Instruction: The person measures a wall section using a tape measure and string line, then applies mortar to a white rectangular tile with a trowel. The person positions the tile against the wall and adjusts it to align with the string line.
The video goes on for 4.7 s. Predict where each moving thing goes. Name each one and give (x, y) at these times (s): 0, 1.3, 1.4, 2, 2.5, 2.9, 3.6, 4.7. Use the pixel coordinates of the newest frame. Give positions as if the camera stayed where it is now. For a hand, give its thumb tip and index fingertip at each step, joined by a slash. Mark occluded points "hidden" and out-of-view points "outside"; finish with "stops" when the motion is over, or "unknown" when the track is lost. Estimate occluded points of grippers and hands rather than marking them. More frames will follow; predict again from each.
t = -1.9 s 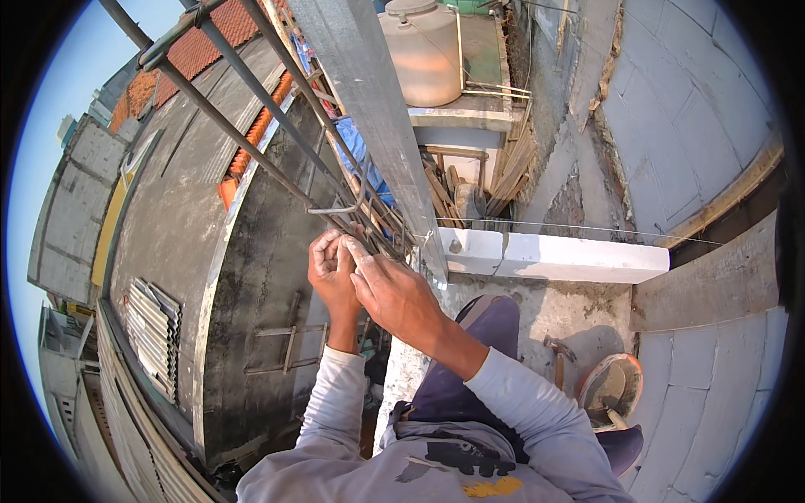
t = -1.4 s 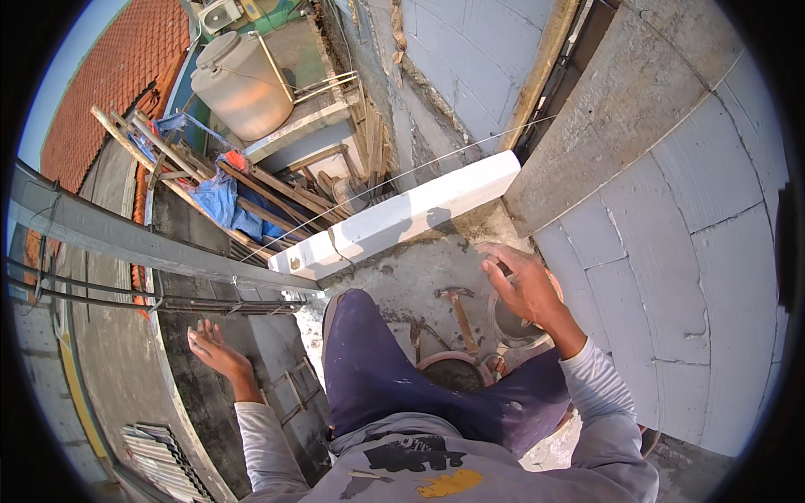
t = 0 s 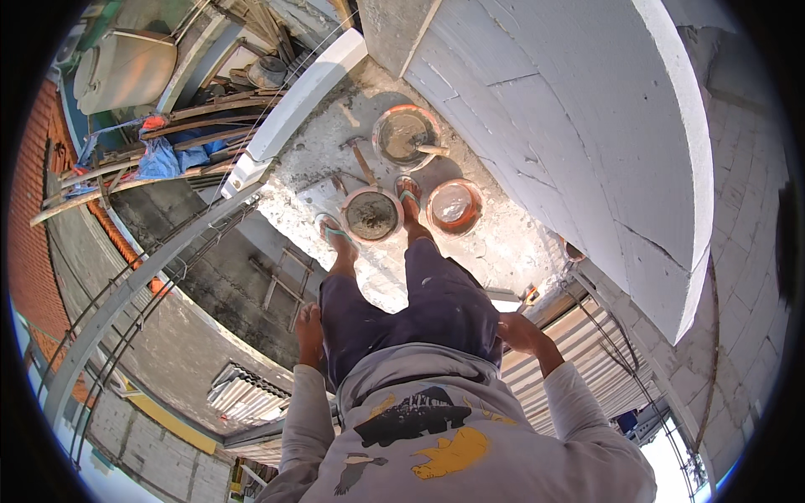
pale pink bucket of stiff grey mortar: (372, 214) (372, 214) (372, 214) (372, 214) (378, 211) (369, 222) (325, 238) (337, 228)
left hand: (314, 307)/(316, 304) (349, 319)/(349, 316) (352, 321)/(352, 319) (370, 309)/(369, 306) (379, 238)/(376, 247) (375, 230)/(384, 233) (325, 257)/(331, 260) (282, 230)/(282, 229)
right hand: (491, 328)/(488, 321) (445, 244)/(448, 239) (441, 243)/(444, 239) (452, 257)/(451, 243) (460, 261)/(453, 240) (452, 264)/(445, 244) (453, 274)/(452, 252) (441, 250)/(440, 249)

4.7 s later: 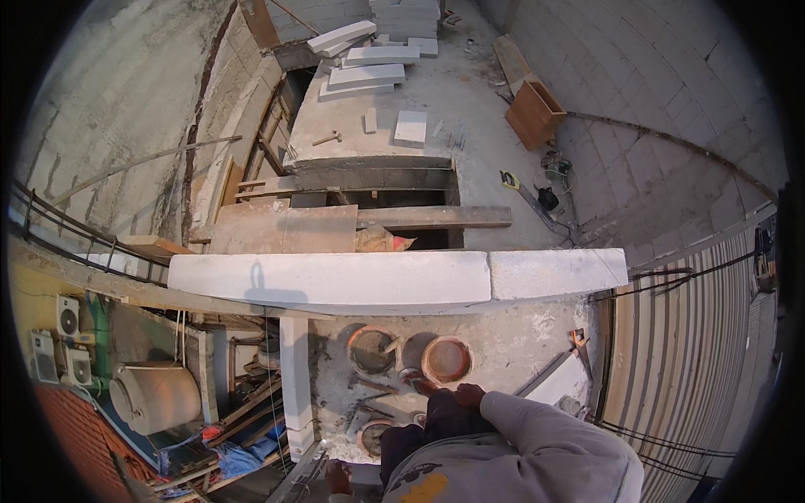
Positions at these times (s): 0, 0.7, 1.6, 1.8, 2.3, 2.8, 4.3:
red and black tape measure with yellow blade: hidden (582, 352) (582, 352) (582, 352) (579, 355) (567, 350) (451, 371)
left hand: (338, 458)/(339, 458) (302, 433)/(304, 431) (346, 435)/(345, 431) (371, 411)/(368, 406) (448, 395)/(437, 397) (443, 425)/(431, 430) (342, 445)/(335, 435)
right hand: (455, 398)/(458, 397) (458, 417)/(455, 423) (521, 399)/(525, 396) (551, 394)/(554, 395) (572, 355)/(579, 362) (567, 350)/(566, 357) (458, 385)/(433, 374)

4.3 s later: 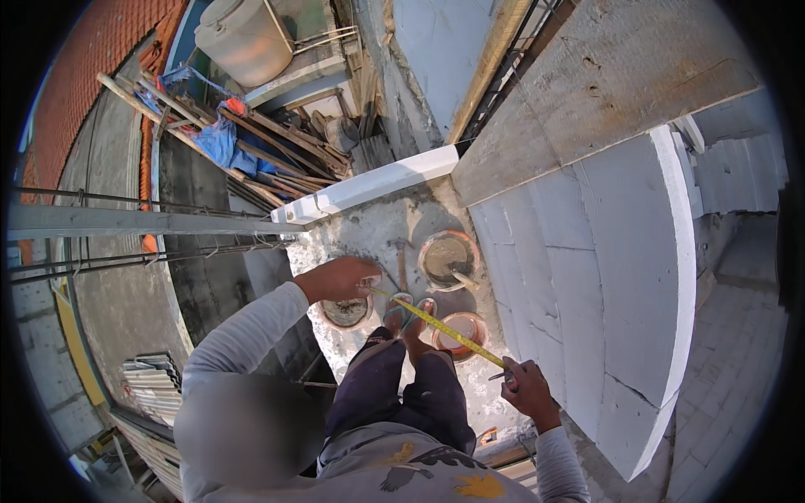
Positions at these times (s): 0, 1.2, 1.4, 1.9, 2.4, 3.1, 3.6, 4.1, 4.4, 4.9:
red and black tape measure with yellow blade: (513, 373) hidden hidden (503, 83) (508, 92) (531, 259) (500, 210) (498, 201) (504, 206) (504, 211)
left hand: (369, 294)/(377, 279) (421, 188)/(410, 169) (422, 168)/(409, 151) (454, 152)/(457, 148) (457, 149)/(458, 143) (468, 149)/(470, 135) (480, 132)/(484, 130) (479, 130)/(481, 130) (469, 141)/(469, 139) (477, 130)/(476, 129)
right hand: (503, 388)/(507, 360) (496, 100)/(495, 85) (490, 107)/(488, 92) (501, 102)/(500, 85) (506, 108)/(501, 95) (511, 258)/(529, 230) (496, 214)/(501, 192) (494, 204)/(501, 193) (496, 200)/(503, 197) (500, 205)/(508, 197)

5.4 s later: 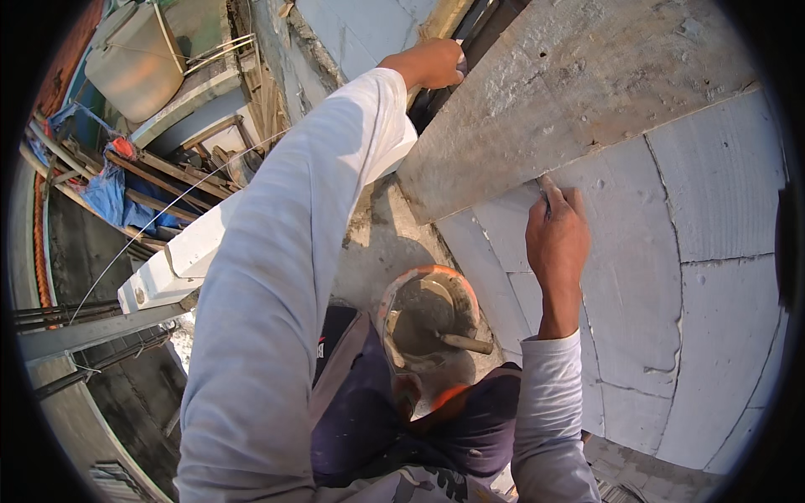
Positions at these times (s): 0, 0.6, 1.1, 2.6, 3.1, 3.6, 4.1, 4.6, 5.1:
red and black tape measure with yellow blade: (547, 205) (548, 212) (554, 212) (536, 233) (541, 251) (539, 259) (541, 254) (557, 250) (555, 253)
left hand: (458, 74)/(451, 68) (463, 81)/(454, 74) (464, 67)/(459, 68) (465, 61)/(464, 63) (481, 110)/(478, 108) (446, 99)/(451, 94) (442, 80)/(445, 83) (450, 77)/(458, 86) (456, 80)/(464, 89)
right hand: (546, 201)/(547, 179) (544, 208)/(546, 191) (550, 205)/(552, 193) (561, 214)/(553, 211) (565, 224)/(553, 226) (559, 227)/(547, 231) (558, 227)/(546, 231) (572, 225)/(560, 227) (574, 229)/(561, 231)

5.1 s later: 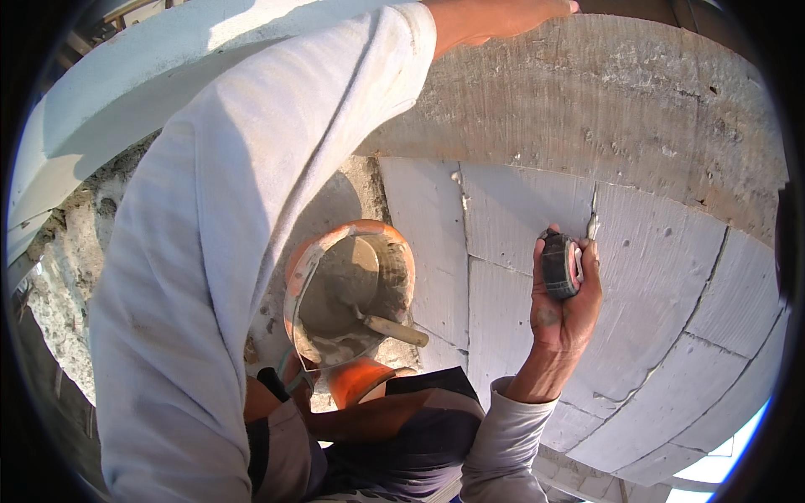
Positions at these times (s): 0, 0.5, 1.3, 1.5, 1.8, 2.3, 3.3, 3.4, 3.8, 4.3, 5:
red and black tape measure with yellow blade: (561, 264) (542, 265) (562, 265) (564, 269) (555, 270) (547, 152) (562, 289) (567, 288) (582, 255) (710, 227) outside
left hand: (557, 3)/(554, 17) (559, 2)/(558, 6) (556, 10)/(556, 15) (566, 23)/(561, 19) (549, 93)/(548, 65) (531, 176)/(536, 167) (579, 172)/(560, 164) (582, 172)/(563, 163) (573, 224)/(554, 207) (519, 174)/(545, 142) (496, 412)/(524, 345)
right hand: (594, 247)/(579, 243) (581, 246)/(562, 242) (596, 251)/(580, 246) (597, 255)/(582, 251) (600, 246)/(579, 239) (587, 143)/(561, 130) (607, 278)/(581, 223) (609, 279)/(586, 232) (563, 269)/(602, 226) (702, 248)/(707, 207) outside

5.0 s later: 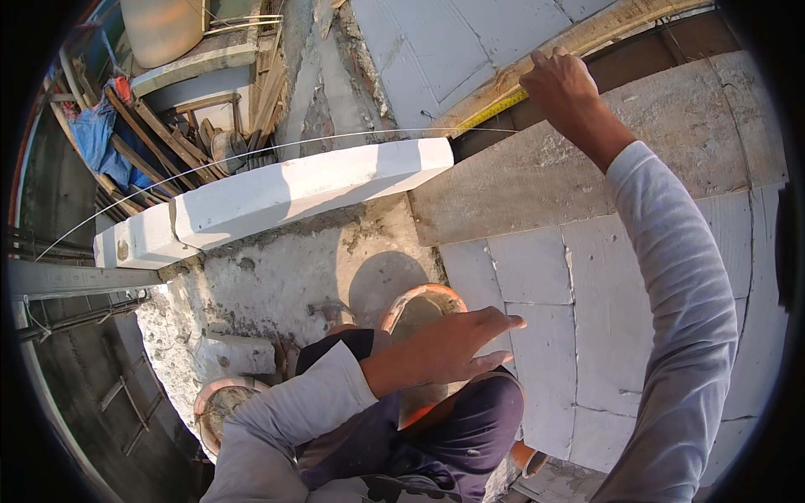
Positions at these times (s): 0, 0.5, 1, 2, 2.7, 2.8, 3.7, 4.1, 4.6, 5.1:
red and black tape measure with yellow blade: (538, 86) (527, 107) (525, 114) (668, 198) (633, 291) (628, 293) (651, 253) (569, 102) (561, 82) (580, 85)
left hand: (506, 357)/(516, 316) (477, 349)/(481, 325) (475, 353)/(477, 330) (521, 135)/(515, 135) (512, 122)/(508, 127) (513, 122)/(508, 127) (513, 124)/(505, 126) (481, 149)/(469, 130) (473, 136)/(473, 130) (452, 155)/(448, 153)
right hand: (546, 85)/(547, 83) (527, 108)/(529, 104) (529, 112)/(526, 109) (659, 192)/(657, 162) (623, 283)/(629, 258) (620, 286)/(625, 260) (646, 245)/(648, 221) (580, 100)/(579, 96) (565, 86)/(561, 80) (574, 96)/(574, 94)

